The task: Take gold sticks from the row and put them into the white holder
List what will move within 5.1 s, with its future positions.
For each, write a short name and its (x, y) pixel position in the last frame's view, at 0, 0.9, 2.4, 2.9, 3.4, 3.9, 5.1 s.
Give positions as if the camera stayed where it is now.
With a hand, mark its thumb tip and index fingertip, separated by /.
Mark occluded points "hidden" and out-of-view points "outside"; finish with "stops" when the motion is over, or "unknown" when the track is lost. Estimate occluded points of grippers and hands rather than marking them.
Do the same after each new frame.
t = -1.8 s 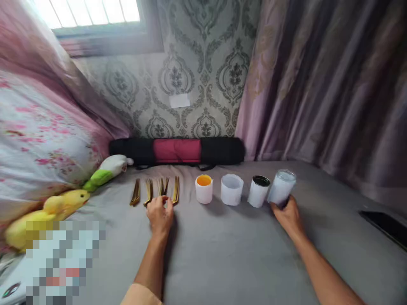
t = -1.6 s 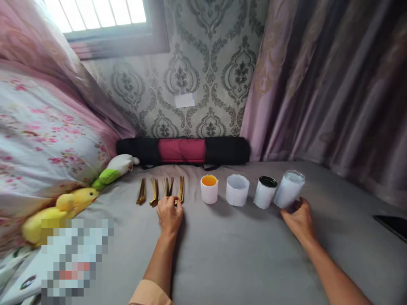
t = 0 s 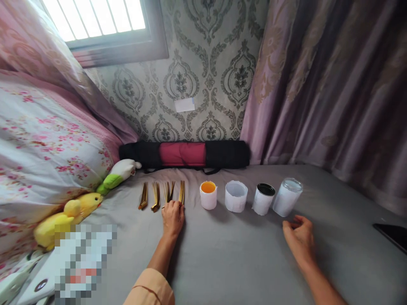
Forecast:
thin gold stick: hidden hidden (188, 207) (191, 210) (190, 209) (193, 208) (217, 208)
left hand: (182, 206)/(182, 206) (185, 205)/(186, 205) (195, 219)/(196, 215) (198, 225)/(202, 221) (199, 226)/(203, 220) (202, 229)/(205, 223) (212, 242)/(219, 234)
right hand: (286, 221)/(295, 216) (287, 221)/(295, 216) (286, 222)/(293, 217) (280, 222)/(282, 220) (220, 225)/(218, 223) (225, 222)/(220, 221) (227, 223)/(221, 222)

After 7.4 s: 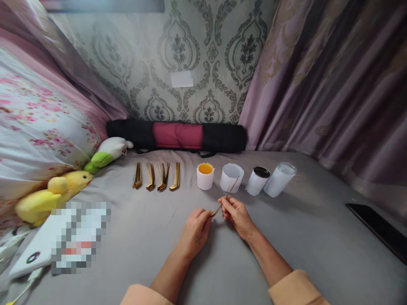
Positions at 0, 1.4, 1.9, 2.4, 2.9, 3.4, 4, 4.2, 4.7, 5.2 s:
thin gold stick: (225, 198) (229, 201) (234, 202) (245, 215) (245, 215) (247, 216) (248, 218) stops
left hand: (211, 219)/(216, 215) (210, 209)/(215, 217) (217, 224)/(223, 225) (228, 236)/(235, 235) (234, 239)/(236, 236) (235, 241)/(236, 237) stops
right hand: (224, 200)/(220, 202) (232, 198)/(226, 200) (236, 198)/(229, 202) (245, 211)/(238, 217) (247, 212)/(239, 219) (248, 214)/(239, 219) (257, 204)/(247, 208) (261, 200)/(250, 204) (270, 193)/(258, 196) (273, 193)/(261, 195)

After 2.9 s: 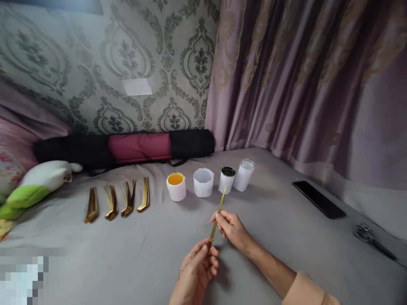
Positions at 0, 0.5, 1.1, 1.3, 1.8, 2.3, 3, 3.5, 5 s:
thin gold stick: (218, 217) (219, 217) (220, 219) (220, 219) (220, 218) (221, 218) (221, 219) (220, 220) (263, 168)
left hand: (209, 245)/(211, 241) (211, 246)/(212, 241) (212, 247)/(212, 242) (211, 247)/(212, 242) (211, 247)/(213, 242) (211, 247)/(213, 243) (211, 246)/(211, 242) (210, 245)/(210, 242) (196, 241)/(199, 237)
right hand: (217, 214)/(212, 223) (219, 215)/(213, 222) (225, 204)/(218, 209) (228, 199)/(220, 204) (234, 190)/(225, 195) (236, 189)/(228, 193) (237, 190)/(231, 197) (236, 190)/(229, 195) (286, 147)/(281, 151)

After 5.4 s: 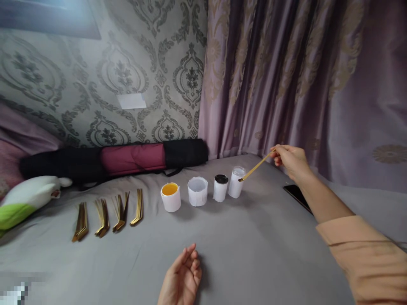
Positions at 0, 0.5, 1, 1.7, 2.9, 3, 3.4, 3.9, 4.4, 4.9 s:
thin gold stick: (256, 166) (257, 159) (253, 158) (244, 167) (241, 171) stops
right hand: (274, 147)/(271, 150) (275, 138)/(271, 143) (270, 138)/(265, 142) (252, 149)/(248, 152) (242, 161)/(241, 162) stops

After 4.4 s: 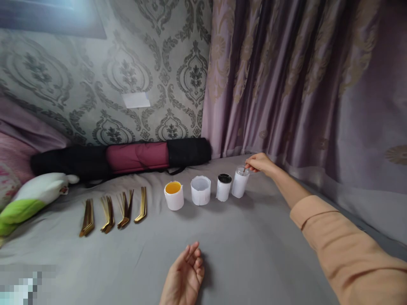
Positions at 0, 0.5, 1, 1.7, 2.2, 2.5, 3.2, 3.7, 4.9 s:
left hand: (193, 249)/(196, 244) (194, 249)/(196, 244) (194, 250)/(196, 244) (194, 249)/(197, 245) (194, 249)/(197, 245) (193, 248)/(198, 246) (177, 237)/(179, 236) (156, 227)/(157, 227) (144, 215)/(145, 213)
right hand: (245, 163)/(245, 164) (247, 162)/(247, 164) (252, 161)/(252, 163) (258, 163)/(256, 167) (245, 182)/(242, 186) (220, 204)/(218, 212) (202, 223)/(200, 231) stops

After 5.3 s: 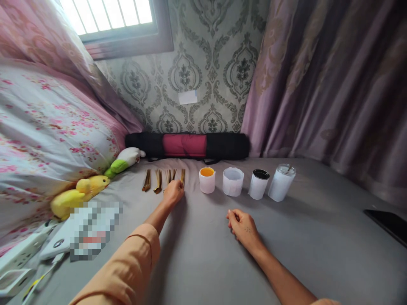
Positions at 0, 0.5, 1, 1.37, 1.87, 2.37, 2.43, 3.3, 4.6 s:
thin gold stick: hidden hidden hidden hidden hidden hidden hidden (185, 179) (188, 189)
left hand: (182, 188)/(183, 188) (181, 189)/(183, 189) (181, 189)/(183, 189) (183, 188)/(183, 189) (183, 187)/(183, 188) (183, 189)/(183, 189) (183, 189)/(184, 189) (186, 183)/(186, 185) (195, 199)/(195, 194)

